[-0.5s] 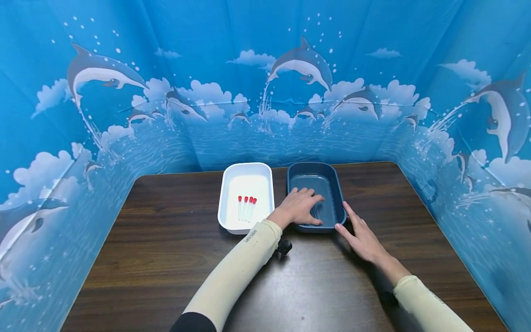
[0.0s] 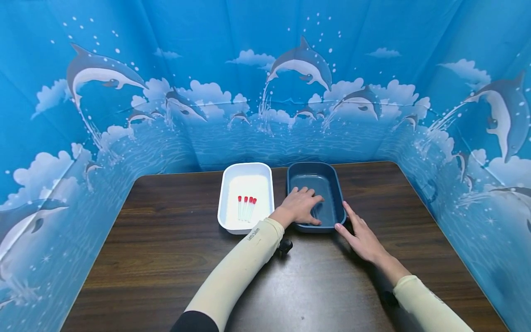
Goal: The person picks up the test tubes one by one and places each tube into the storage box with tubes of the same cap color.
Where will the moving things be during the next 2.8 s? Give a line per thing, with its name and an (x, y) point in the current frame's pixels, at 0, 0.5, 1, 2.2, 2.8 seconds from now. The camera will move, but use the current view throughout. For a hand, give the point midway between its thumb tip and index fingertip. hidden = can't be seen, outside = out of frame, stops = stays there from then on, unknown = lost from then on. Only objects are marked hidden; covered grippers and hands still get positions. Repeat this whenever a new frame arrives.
left hand: (318, 212) (316, 213) (316, 212) (316, 209) (309, 204)

